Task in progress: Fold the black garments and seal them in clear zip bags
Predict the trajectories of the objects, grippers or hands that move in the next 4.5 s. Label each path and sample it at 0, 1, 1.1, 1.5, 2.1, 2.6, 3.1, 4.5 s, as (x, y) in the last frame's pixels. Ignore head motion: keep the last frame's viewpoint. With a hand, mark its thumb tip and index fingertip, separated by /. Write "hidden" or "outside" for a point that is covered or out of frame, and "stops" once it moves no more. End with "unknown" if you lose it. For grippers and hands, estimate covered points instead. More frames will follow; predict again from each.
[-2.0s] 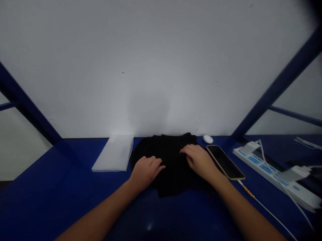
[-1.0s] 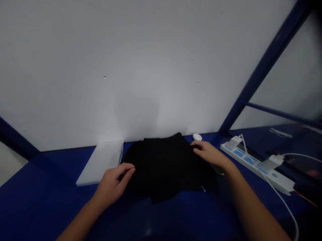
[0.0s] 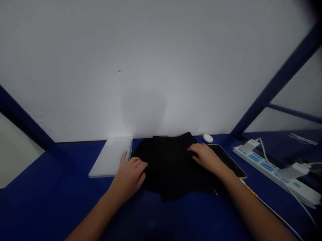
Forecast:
black garment: (169, 163) (176, 184) (178, 179) (179, 172) (181, 176) (175, 163) (179, 167) (174, 162)
left hand: (141, 170)/(148, 167) (171, 209)/(176, 168) (185, 199)/(177, 162) (177, 196)/(176, 166) (177, 186)/(177, 168) (167, 162)/(167, 148) (172, 178)/(179, 162) (147, 150)/(148, 150)
right hand: (194, 154)/(186, 151) (178, 186)/(179, 185) (182, 166)/(182, 166) (185, 156)/(186, 150) (187, 186)/(182, 181) (183, 159)/(184, 155) (184, 158)/(181, 157) (192, 165)/(175, 155)

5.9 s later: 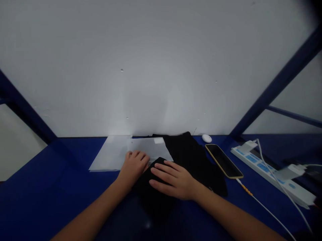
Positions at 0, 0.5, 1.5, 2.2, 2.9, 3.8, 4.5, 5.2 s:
black garment: (158, 183) (154, 183) (160, 170) (155, 162) (158, 158) (162, 156) (163, 154) (165, 154)
clear zip bag: (150, 150) (152, 150) (152, 149) (152, 149) (155, 150) (160, 149) (163, 151) (164, 151)
left hand: (146, 163)/(149, 162) (146, 160)/(146, 163) (149, 164)/(147, 165) (144, 160)/(149, 159) (157, 167)/(160, 164) (158, 161)/(160, 155) (164, 164)/(163, 162) (161, 159)/(163, 157)
right hand: (162, 184)/(149, 185) (158, 184)/(148, 181) (171, 176)/(155, 164) (162, 172)/(157, 160) (171, 164)/(171, 166) (172, 161)/(174, 160) (175, 162)/(175, 162) (176, 165)/(175, 164)

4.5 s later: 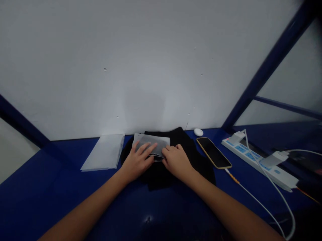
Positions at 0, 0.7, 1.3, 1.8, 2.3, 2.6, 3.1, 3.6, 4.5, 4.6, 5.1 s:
black garment: (153, 150) (155, 150) (152, 149) (147, 148) (144, 149) (143, 149) (143, 149) (144, 150) (144, 149) (143, 150) (146, 150)
clear zip bag: (152, 147) (154, 147) (152, 148) (146, 147) (143, 148) (141, 147) (142, 148) (142, 149) (142, 148) (142, 149) (145, 149)
left hand: (153, 159)/(153, 158) (152, 155)/(154, 153) (139, 160)/(145, 159) (141, 158)/(144, 154) (147, 160)/(150, 160) (145, 158)/(147, 158) (149, 162)/(151, 162) (148, 161)/(151, 161) (149, 163)/(152, 162) (149, 163)/(152, 162) (146, 159)/(149, 160)
right hand: (164, 157)/(164, 156) (166, 159)/(165, 158) (161, 161)/(158, 158) (159, 158)/(157, 157) (156, 161)/(151, 155) (156, 160)/(156, 162) (156, 163)/(153, 165) (158, 163)/(154, 164) (156, 162)/(153, 163) (156, 162)/(153, 164) (162, 160)/(157, 162)

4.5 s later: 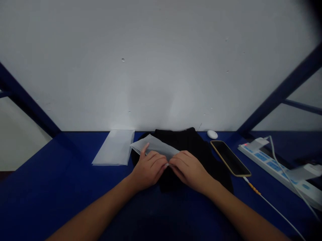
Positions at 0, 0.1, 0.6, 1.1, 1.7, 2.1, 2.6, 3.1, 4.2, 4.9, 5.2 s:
black garment: (158, 149) (159, 150) (161, 150) (166, 148) (165, 153) (166, 153) (166, 150) (169, 162) (162, 143) (121, 136) (121, 138)
clear zip bag: (157, 148) (157, 148) (160, 149) (166, 148) (164, 152) (165, 152) (166, 150) (168, 160) (160, 142) (120, 136) (120, 138)
stack of clear zip bags: (115, 147) (115, 147) (115, 147) (115, 147) (115, 147) (115, 147) (115, 147) (115, 147) (101, 169) (101, 180) (103, 178)
left hand: (165, 165)/(168, 164) (165, 164)/(168, 164) (162, 160)/(165, 161) (151, 150)/(154, 151) (158, 156)/(159, 156) (161, 163)/(165, 163) (149, 148)/(151, 150) (175, 183)/(172, 181) (125, 151)/(123, 146) (116, 158)/(116, 148) (114, 158)/(116, 148)
right hand: (172, 164)/(169, 165) (172, 165)/(169, 166) (179, 163)/(174, 165) (187, 156)/(184, 158) (179, 160)/(174, 159) (169, 164)/(167, 165) (188, 155)/(184, 157) (176, 179)/(169, 152) (167, 148)/(159, 137) (112, 146)/(108, 136) (156, 156)/(151, 147)

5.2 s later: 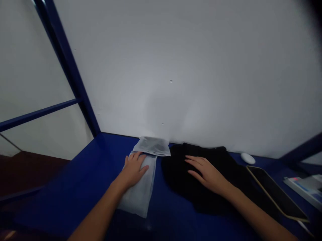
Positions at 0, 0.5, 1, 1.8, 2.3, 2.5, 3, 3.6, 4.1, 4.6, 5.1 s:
black garment: (153, 146) (153, 146) (153, 146) (150, 145) (146, 144) stops
black garment: (205, 177) (205, 177) (205, 177) (205, 177) (205, 177) (205, 177) (208, 182) (220, 187) (221, 186) (210, 183) (212, 173)
clear zip bag: (152, 146) (152, 146) (152, 146) (149, 145) (145, 144) stops
stack of clear zip bags: (138, 183) (140, 186) (141, 197) (152, 167) (142, 164) (146, 164) (140, 162) stops
left hand: (147, 165)/(147, 156) (150, 166)/(149, 157) (155, 165)/(147, 167) (166, 149)/(165, 147) (155, 144)/(155, 140) (162, 145)/(160, 139) (194, 193)/(199, 189) (187, 183)/(201, 179) (193, 181)/(196, 172) (191, 187)/(193, 172) (185, 172)/(185, 167)
right hand: (190, 172)/(184, 161) (205, 193)/(197, 169) (201, 189)/(194, 170) (198, 192)/(191, 173) unknown

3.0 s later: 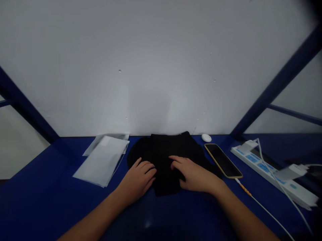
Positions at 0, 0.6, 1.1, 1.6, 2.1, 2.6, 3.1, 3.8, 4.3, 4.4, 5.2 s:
black garment: (169, 165) (174, 166) (176, 164) (171, 164) (169, 155) (156, 170) (154, 180) (171, 175) (176, 180) (176, 184) (172, 161)
left hand: (154, 177)/(159, 172) (141, 169)/(152, 162) (145, 166)/(148, 157) (151, 172)/(154, 158) (139, 160)/(139, 155) (146, 173)/(145, 158) (149, 183)/(150, 152) (159, 180)/(169, 165) (172, 186)/(177, 180) (171, 194)/(179, 181) (165, 155)/(170, 147)
right hand: (184, 180)/(173, 171) (215, 169)/(207, 170) (217, 160)/(209, 159) (192, 175)/(188, 158) (209, 145)/(203, 139) (160, 157)/(163, 152) (160, 183)/(154, 179) (180, 157)/(184, 157) (184, 193)/(179, 182) (188, 197)/(182, 187) (176, 173)/(175, 151)

